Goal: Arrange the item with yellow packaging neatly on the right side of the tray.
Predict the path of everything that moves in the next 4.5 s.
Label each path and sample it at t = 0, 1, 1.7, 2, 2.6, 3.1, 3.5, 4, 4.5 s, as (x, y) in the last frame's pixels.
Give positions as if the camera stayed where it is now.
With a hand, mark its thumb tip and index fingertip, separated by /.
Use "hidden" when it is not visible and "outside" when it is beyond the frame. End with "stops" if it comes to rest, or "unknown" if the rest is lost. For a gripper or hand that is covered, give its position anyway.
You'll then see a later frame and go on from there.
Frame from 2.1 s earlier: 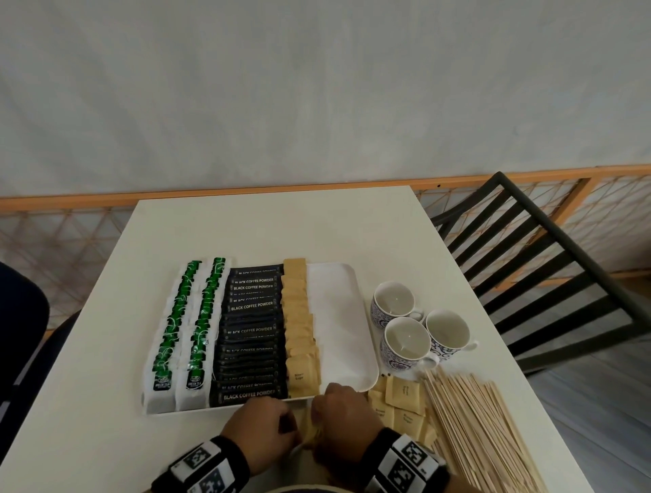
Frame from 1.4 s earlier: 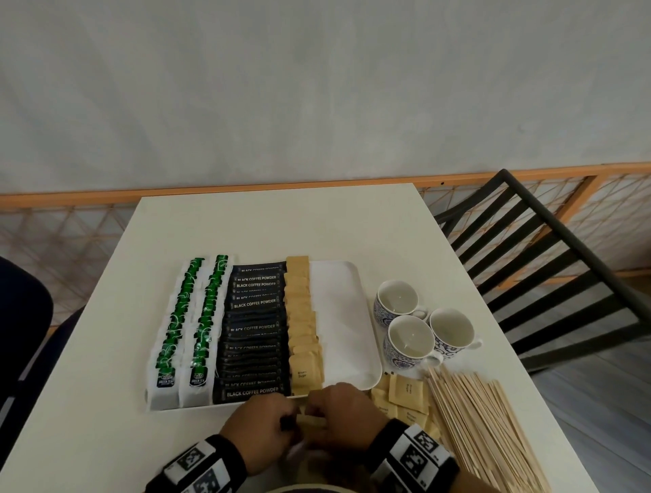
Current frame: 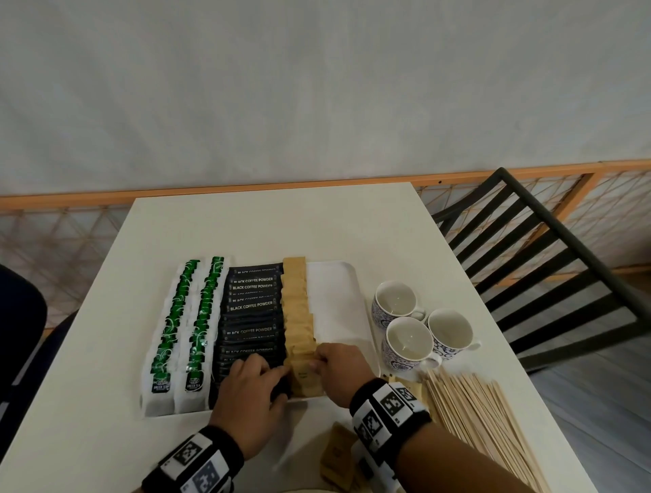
left hand: (285, 402)/(288, 373) (279, 386)/(281, 374) (283, 404)/(280, 385) (289, 363)/(283, 338) (291, 355)/(278, 310) (291, 329)/(281, 290) (289, 325)/(279, 289) (309, 385)/(318, 382) outside/(367, 436)
right hand: (312, 356)/(316, 366) (309, 363)/(323, 369) (313, 356)/(319, 351) (317, 354)/(319, 350) (310, 321)/(322, 302) (307, 296)/(320, 284) (312, 280)/(320, 271) (314, 297)/(309, 282) outside/(390, 470)

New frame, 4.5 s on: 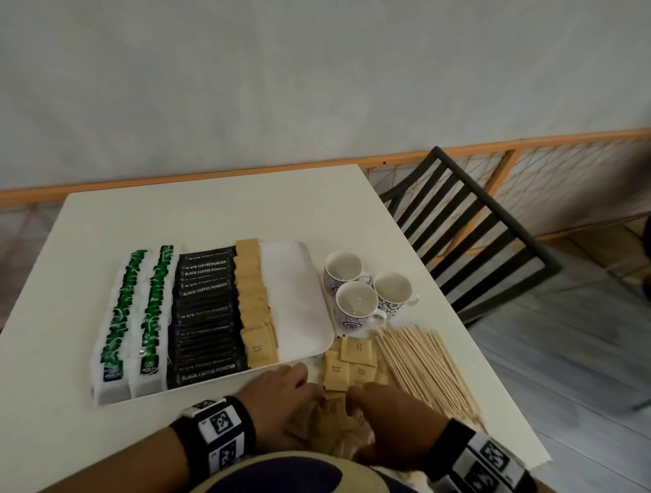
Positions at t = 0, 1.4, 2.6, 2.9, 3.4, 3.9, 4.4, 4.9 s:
yellow sugar packet: hidden (281, 354) (243, 250) (271, 247) (264, 242) (268, 238) stops
yellow sugar packet: hidden (251, 354) (225, 292) (215, 298) (207, 288) (218, 278) (271, 257) (269, 256)
left hand: (311, 445)/(324, 390) (251, 333)/(264, 347) (216, 268)/(228, 272) (212, 287)/(221, 278) (212, 290)/(191, 249) (222, 283)/(198, 252) (217, 284)/(209, 271) (223, 318)/(216, 291)
right hand: (353, 457)/(343, 412) (296, 347)/(291, 342) (241, 250)/(243, 249) (276, 255)/(274, 244) (279, 245)/(271, 227) (215, 273)/(223, 274) (278, 250)/(280, 252) (273, 250)/(280, 232)

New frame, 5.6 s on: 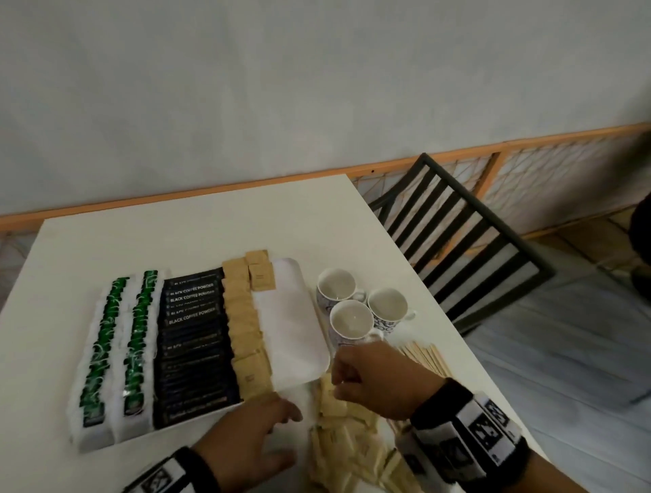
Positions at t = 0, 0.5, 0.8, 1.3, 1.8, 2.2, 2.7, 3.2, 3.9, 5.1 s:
yellow sugar packet: hidden hidden hidden hidden (336, 381) (269, 340) (253, 287) (262, 284) (262, 279) (254, 265)
yellow sugar packet: hidden hidden hidden hidden (311, 408) (249, 371) (198, 357) (197, 356) (199, 349) (228, 289)
yellow sugar packet: hidden hidden hidden hidden (286, 419) (236, 390) (186, 376) (188, 376) (190, 372) (212, 333)
left hand: (302, 457)/(308, 423) outside outside outside/(328, 481) (284, 385)/(298, 389) (245, 353)/(244, 366) (195, 337)/(197, 354) (197, 340)/(198, 355) (197, 336)/(199, 347) (211, 307)/(213, 324)
right hand: (332, 389)/(334, 382) (406, 482)/(408, 457) (392, 485)/(396, 457) outside/(375, 462) (332, 399)/(325, 387) (265, 354)/(265, 351) (250, 295)/(256, 303) (273, 278)/(272, 286) (268, 286)/(270, 284) (227, 288)/(232, 284)

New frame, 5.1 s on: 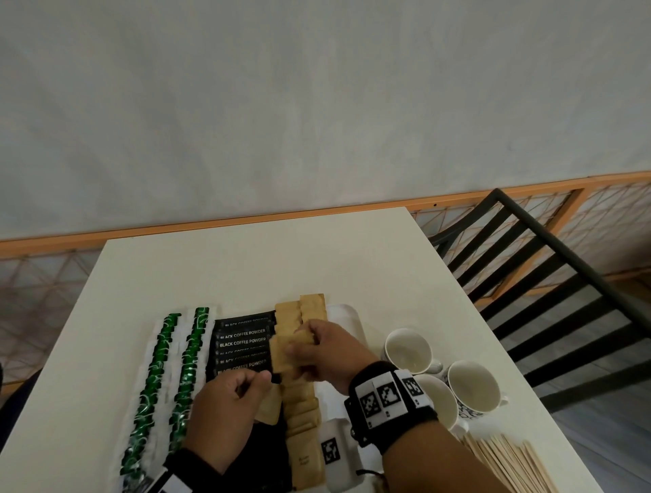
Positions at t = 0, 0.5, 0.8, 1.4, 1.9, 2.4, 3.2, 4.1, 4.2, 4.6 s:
yellow sugar packet: (288, 351) (315, 343) (315, 339) (315, 328) (315, 328) hidden hidden hidden hidden hidden
yellow sugar packet: (269, 406) (262, 411) (262, 410) (279, 392) (319, 355) stops
left hand: (268, 371)/(269, 393) (263, 382)/(263, 403) (263, 391)/(264, 402) (269, 391)/(262, 392) (254, 393)/(252, 395) (251, 396)/(247, 399) (283, 427)/(278, 431) outside outside outside
right hand: (286, 348)/(291, 343) (327, 334)/(321, 328) (329, 333)/(326, 311) (270, 389)/(282, 385) (326, 341)/(327, 334) (314, 352)/(326, 329) (318, 364)/(319, 344) outside outside outside

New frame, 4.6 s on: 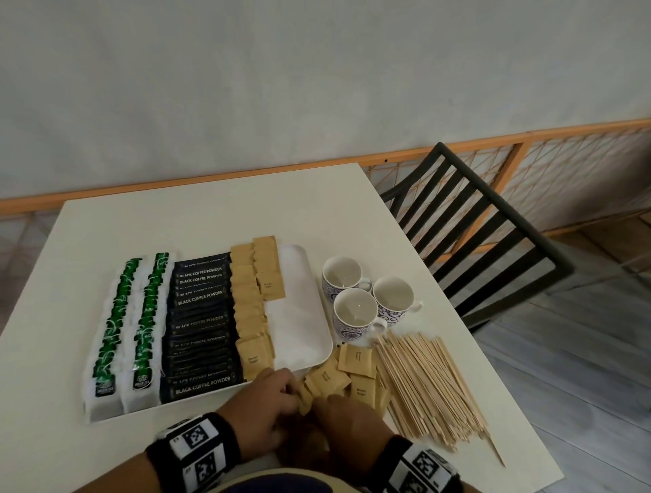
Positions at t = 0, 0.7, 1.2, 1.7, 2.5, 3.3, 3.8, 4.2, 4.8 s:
yellow sugar packet: hidden (302, 405) (297, 359) (265, 306) (270, 289) (261, 284) (271, 286) (271, 286) hidden
yellow sugar packet: hidden hidden (252, 379) (216, 342) (206, 328) (211, 321) (240, 318) (271, 301) (267, 295)
left hand: (292, 434)/(296, 423) (271, 423)/(291, 395) (263, 392)/(265, 362) (230, 353)/(227, 330) (221, 340)/(217, 320) (215, 333)/(213, 310) (228, 326)/(221, 297) (220, 332)/(216, 307) (223, 337)/(218, 313)
right hand: (312, 439)/(313, 410) (324, 394)/(316, 377) (297, 363)/(294, 349) (269, 302)/(272, 301) (276, 289)/(282, 269) (253, 281)/(261, 279) (252, 334)/(263, 330) (283, 298)/(296, 294) (273, 305)/(288, 290)

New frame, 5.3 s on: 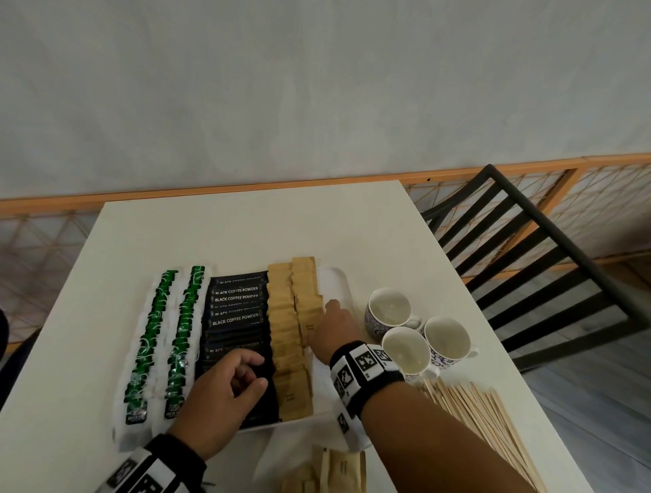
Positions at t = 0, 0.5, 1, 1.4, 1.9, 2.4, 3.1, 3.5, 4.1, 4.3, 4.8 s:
yellow sugar packet: hidden (333, 466) (333, 434) (332, 375) (314, 343) (312, 341) (315, 328) (315, 328) (315, 328) hidden hidden
yellow sugar packet: hidden hidden hidden (325, 491) outside outside (293, 366) (294, 363) (321, 346) (315, 351) (313, 351)
yellow sugar packet: hidden hidden hidden hidden hidden hidden (268, 395) (271, 392) (273, 394) (271, 393) (273, 371)
left hand: (264, 382)/(266, 367) outside/(295, 467) outside/(321, 440) outside/(332, 451) (309, 485)/(318, 464) (312, 476)/(320, 469) (274, 366)/(274, 375) (279, 359)/(279, 370) (276, 368)/(272, 371) (273, 369)/(268, 366) (259, 375)/(263, 355)
right hand: (316, 329)/(325, 310) (334, 464)/(343, 428) (330, 440)/(329, 425) (335, 366)/(332, 354) (332, 337)/(327, 316) (327, 333)/(327, 311) (302, 324)/(298, 358) (298, 353)/(301, 370) (332, 351)/(316, 331) (331, 355)/(310, 332) (315, 361)/(313, 327)

